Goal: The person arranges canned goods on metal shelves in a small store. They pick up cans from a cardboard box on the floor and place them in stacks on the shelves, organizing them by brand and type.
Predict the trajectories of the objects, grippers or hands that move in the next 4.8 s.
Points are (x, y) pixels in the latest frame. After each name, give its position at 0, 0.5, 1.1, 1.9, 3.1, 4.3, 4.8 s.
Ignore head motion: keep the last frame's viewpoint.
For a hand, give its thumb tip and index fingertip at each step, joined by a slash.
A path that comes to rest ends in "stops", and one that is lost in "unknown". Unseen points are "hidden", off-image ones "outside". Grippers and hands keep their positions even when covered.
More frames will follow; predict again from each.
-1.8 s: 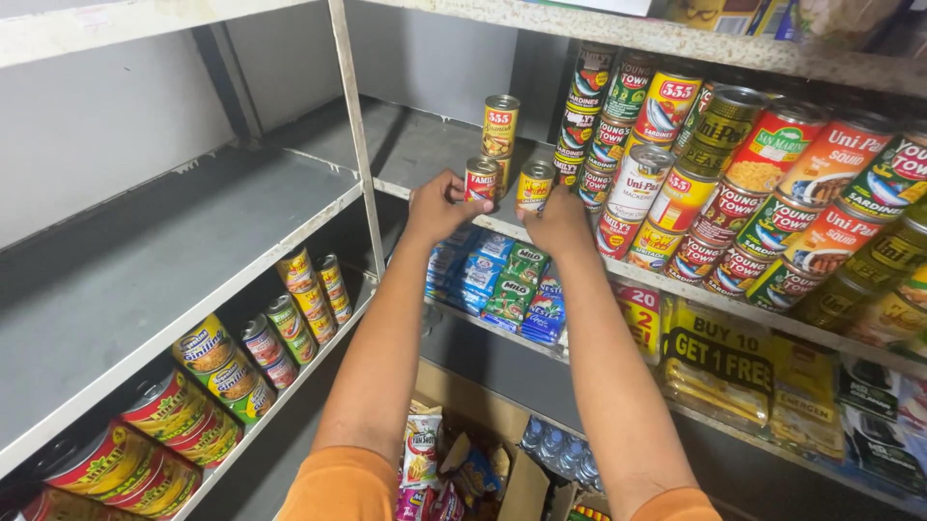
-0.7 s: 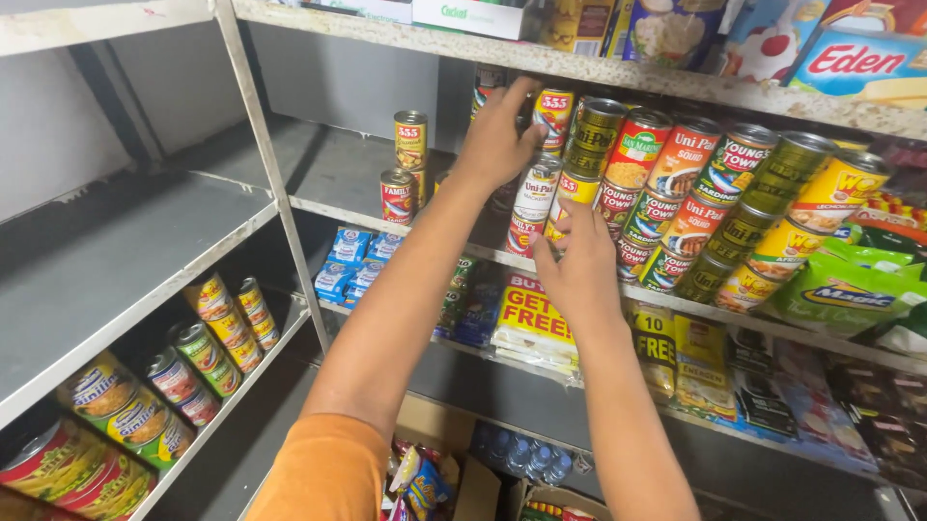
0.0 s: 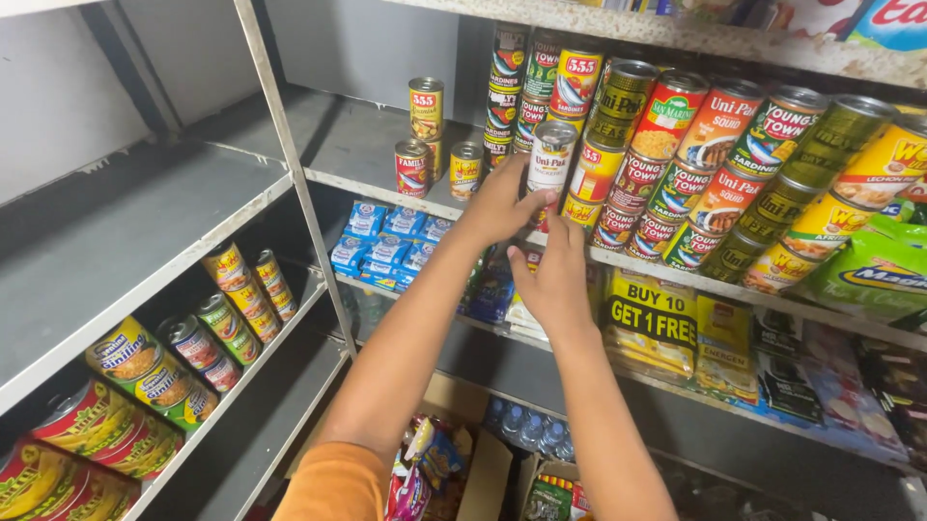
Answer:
red Family's sardine can: (413, 169) (413, 169) (413, 169) (407, 169) (392, 216) outside outside
red Family's sardine can: (545, 217) (507, 238) (485, 207) (411, 117) (396, 161) outside hidden
white Uni-Pak can: (550, 159) (487, 182) (364, 151) (364, 163) stops
left hand: (551, 193)/(537, 159) (501, 222)/(485, 189) (379, 172)/(363, 153) (434, 184)/(387, 161) (421, 223)/(380, 198) outside unknown
right hand: (515, 254)/(550, 214) (481, 235)/(506, 200) (531, 177)/(476, 184) (407, 117)/(411, 90) (402, 155)/(396, 124) outside unknown

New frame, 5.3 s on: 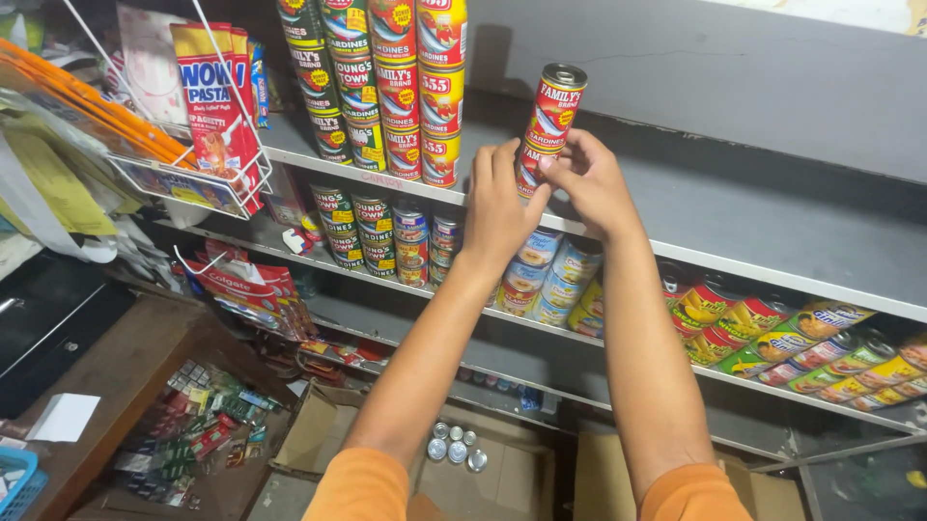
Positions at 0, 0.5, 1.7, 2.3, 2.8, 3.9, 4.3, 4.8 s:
red Family's sardine can: (536, 169) (479, 136) (463, 135) (463, 138) hidden hidden hidden hidden
red Family's sardine can: (555, 107) (489, 72) (468, 81) (469, 82) hidden hidden hidden hidden
left hand: (545, 185)/(513, 140) (454, 158)/(408, 140) (450, 164)/(413, 147) (466, 183)/(434, 169) (787, 297)/(783, 267) outside outside outside
right hand: (543, 160)/(548, 133) (479, 128)/(483, 101) (457, 131)/(456, 101) (478, 132)/(496, 99) (877, 240)/outside outside outside outside

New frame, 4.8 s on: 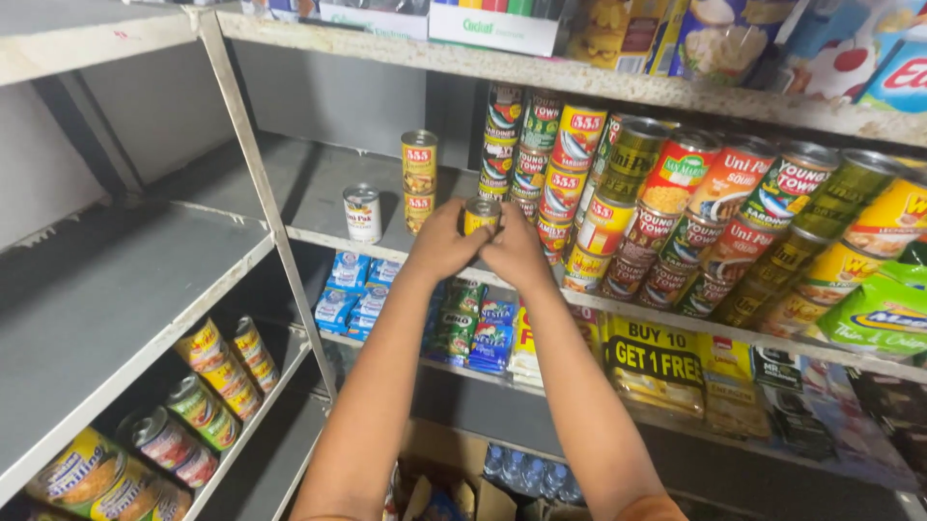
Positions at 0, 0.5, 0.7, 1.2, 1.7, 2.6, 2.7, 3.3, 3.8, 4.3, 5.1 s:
small yellow can: (481, 219) (476, 217) (478, 220) (473, 220) (474, 219) (477, 234) (477, 234) (477, 234) (477, 234) (474, 223) (462, 233)
dark olive Uni-Pak can: (632, 159) (632, 159) (632, 159) (632, 159) (632, 159) (632, 159) (632, 159) (630, 166) (578, 185) (426, 228) (426, 237)
left hand: (489, 230)/(474, 205) (462, 226)/(461, 202) (460, 230)/(458, 203) (461, 241)/(458, 233) (460, 244)/(457, 238) (456, 247)/(453, 240) (461, 242)/(452, 228) (647, 198)/(605, 151) (582, 205)/(551, 165) (434, 249)/(407, 227) (439, 258)/(404, 236)
right hand: (483, 237)/(487, 208) (472, 244)/(489, 211) (476, 241)/(487, 213) (470, 242)/(483, 222) (461, 237)/(480, 214) (491, 238)/(506, 209) (524, 233)/(537, 201) (665, 192)/(669, 148) (598, 212)/(602, 156) (473, 247)/(492, 194) (478, 252)/(489, 197)

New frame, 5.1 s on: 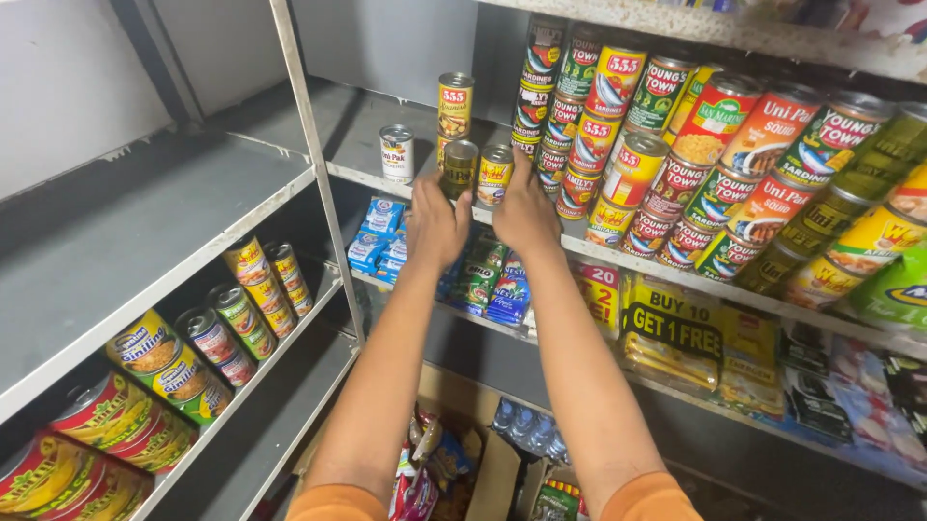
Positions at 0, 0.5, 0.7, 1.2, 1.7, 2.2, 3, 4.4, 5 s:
yellow-red 555 sardine can: (633, 171) (633, 171) (633, 171) (633, 171) (637, 163) (534, 168) (541, 166) (529, 157) (532, 166)
yellow-red 555 sardine can: (614, 81) (614, 81) (614, 81) (614, 81) (614, 81) (614, 81) (614, 81) (526, 86) (543, 99)
left hand: (469, 197)/(439, 173) (465, 204)/(439, 172) (467, 208)/(440, 174) (568, 183)/(540, 147) (646, 186)/(613, 148) (519, 179)/(528, 151) (544, 113)/(531, 73) (541, 87)/(510, 82) (550, 111)/(520, 91)
right hand: (508, 195)/(524, 140) (506, 189)/(523, 161) (506, 193)/(533, 143) (494, 224)/(534, 178) (551, 253)/(606, 212) (542, 204)/(534, 191) (523, 189)/(545, 162) (525, 188)/(541, 153) (526, 192)/(541, 155)

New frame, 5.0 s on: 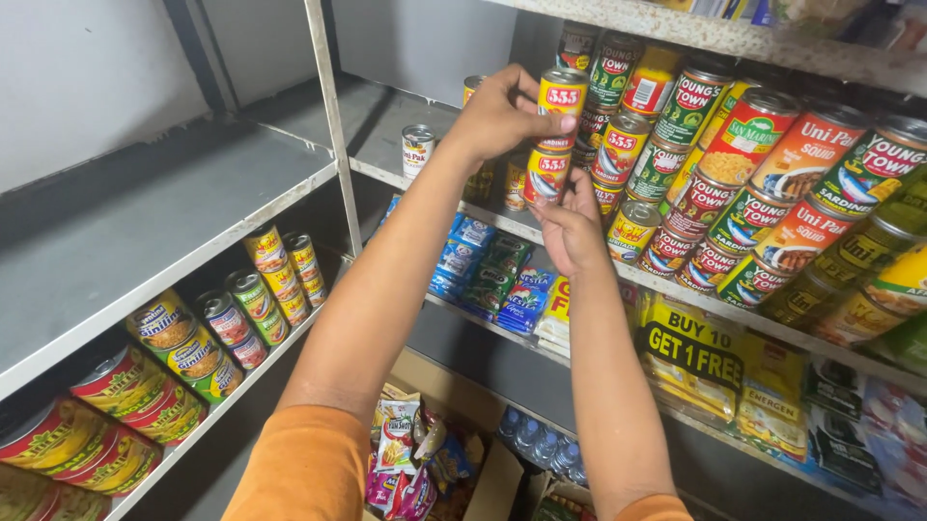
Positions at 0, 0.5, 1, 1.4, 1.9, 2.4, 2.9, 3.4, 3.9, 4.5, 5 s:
yellow-red 555 sardine can: (546, 177) (542, 255) (539, 327) (531, 475) outside outside outside (555, 512) outside outside (500, 465)
yellow-red 555 sardine can: (559, 110) (634, 259) hidden hidden hidden outside outside (589, 466) (490, 481) (433, 482) (518, 406)
left hand: (566, 122)/(537, 101) (637, 176)/(618, 70) (506, 425)/(529, 434) (538, 494)/(535, 469) outside outside outside outside/(564, 494) outside/(480, 476) (398, 499)/(439, 474) (479, 432)/(516, 411)
right hand: (538, 202)/(556, 166) (550, 203)/(559, 167) (522, 350)/(528, 287) (524, 494)/(538, 463) outside outside outside (615, 473)/(575, 438) (505, 466)/(488, 421) (457, 479)/(427, 440) (537, 393)/(502, 371)

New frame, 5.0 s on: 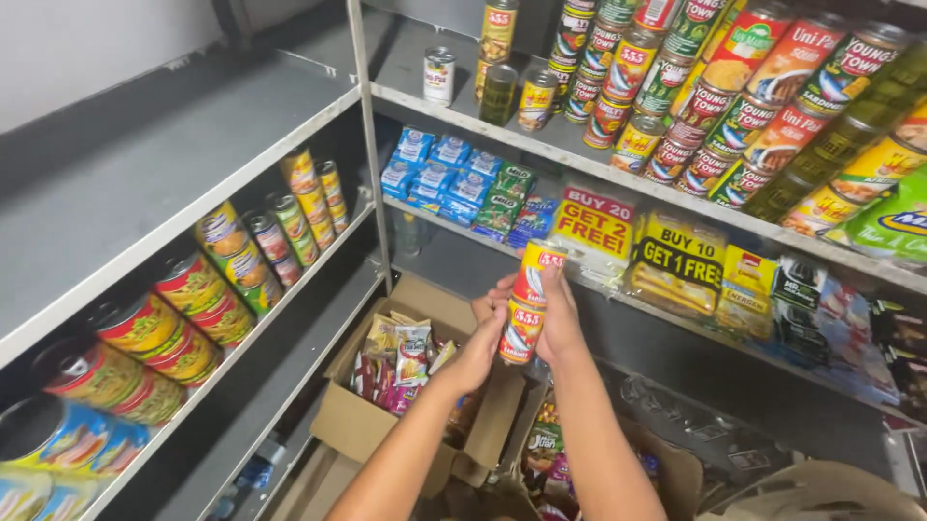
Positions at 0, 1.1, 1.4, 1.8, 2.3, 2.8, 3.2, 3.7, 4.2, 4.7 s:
yellow-red 555 sardine can: (520, 331) (605, 248) (601, 262) (606, 265) (571, 261) (549, 278) (561, 270) (528, 274) (492, 285) (462, 303)
yellow-red 555 sardine can: (539, 274) (630, 195) (619, 208) (621, 211) (578, 206) (557, 225) (570, 218) (538, 224) (495, 236) (454, 254)
yellow-red 555 sardine can: (629, 68) (629, 68) (632, 59) (626, 62) (572, 45) (602, 62) (609, 64) (540, 149) (498, 174) (444, 190)
red Family's sardine can: (607, 122) (607, 122) (616, 113) (613, 115) (572, 120) (588, 124) stops
left hand: (501, 309)/(529, 297) (590, 146)/(580, 143) (636, 84)/(618, 59) (627, 94)/(615, 67) (580, 86)/(566, 71) (602, 95)/(584, 72) (603, 95)/(584, 61) (547, 182)/(532, 168) (506, 201)/(488, 197) (447, 197)/(442, 171)
right hand: (552, 267)/(519, 258) (655, 188)/(612, 181) (644, 202)/(598, 208) (646, 207)/(603, 203) (597, 197)/(558, 195) (575, 218)/(541, 233) (586, 211)/(554, 215) (552, 214)/(522, 224) (505, 231)/(486, 209) (474, 243)/(433, 255)

